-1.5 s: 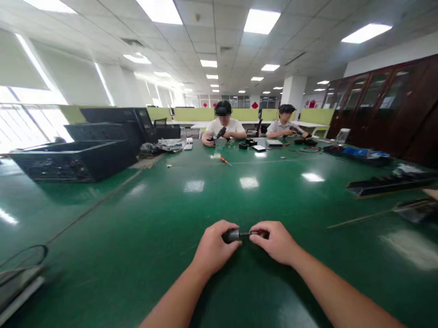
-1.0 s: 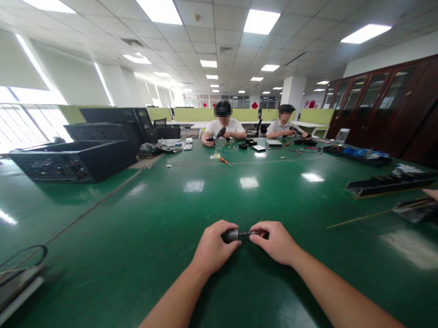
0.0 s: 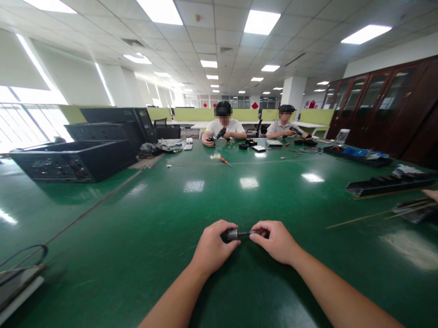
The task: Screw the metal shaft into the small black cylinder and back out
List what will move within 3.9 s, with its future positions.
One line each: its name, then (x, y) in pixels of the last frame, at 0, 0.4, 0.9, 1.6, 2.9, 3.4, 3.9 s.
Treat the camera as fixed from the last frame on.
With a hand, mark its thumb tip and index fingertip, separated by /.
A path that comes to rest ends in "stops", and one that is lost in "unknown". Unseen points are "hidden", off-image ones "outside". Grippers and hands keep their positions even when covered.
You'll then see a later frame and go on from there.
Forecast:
small black cylinder with grey band: (232, 235) (232, 235) (232, 234) (230, 234) (216, 224) (135, 261) (94, 323)
threaded metal shaft: (258, 233) (259, 232) (259, 232) (258, 229) hidden (270, 220) hidden
left hand: (237, 242)/(239, 231) (237, 242)/(239, 231) (237, 242)/(238, 230) (236, 240)/(237, 229) (228, 225)/(220, 220) (148, 267)/(141, 249) (130, 294)/(111, 272)
right hand: (252, 235)/(250, 236) (253, 235)/(251, 235) (253, 234)/(252, 234) (254, 232)/(253, 234) (261, 212)/(262, 230) (268, 207)/(273, 227) (265, 209)/(263, 225)

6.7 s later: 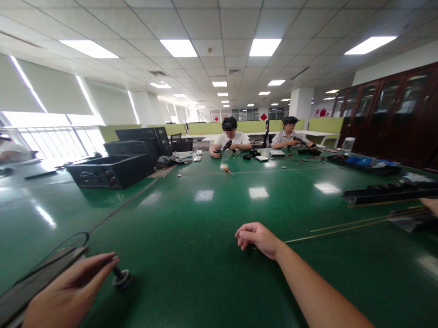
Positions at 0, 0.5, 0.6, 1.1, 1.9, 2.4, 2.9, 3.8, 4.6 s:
small black cylinder with grey band: (121, 278) (142, 257) (145, 253) (160, 239) (226, 238) stops
right hand: (238, 235)/(236, 238) (239, 235)/(237, 238) (238, 236)/(236, 238) (238, 236)/(236, 239) (237, 249)/(233, 235) (237, 242)/(235, 238) stops

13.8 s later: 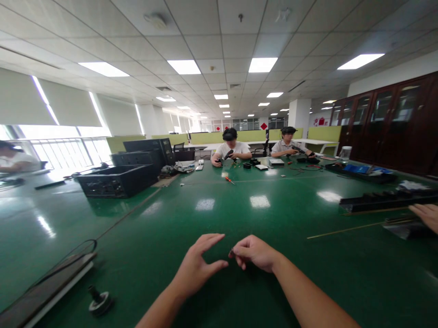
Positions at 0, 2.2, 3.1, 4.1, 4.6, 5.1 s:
small black cylinder with grey band: (100, 302) hidden (229, 243) (228, 239) stops
threaded metal shaft: (232, 254) hidden (244, 244) (244, 240) stops
right hand: (232, 251)/(231, 260) (234, 250)/(232, 248) (239, 250)/(237, 245) (239, 243)/(238, 242) stops

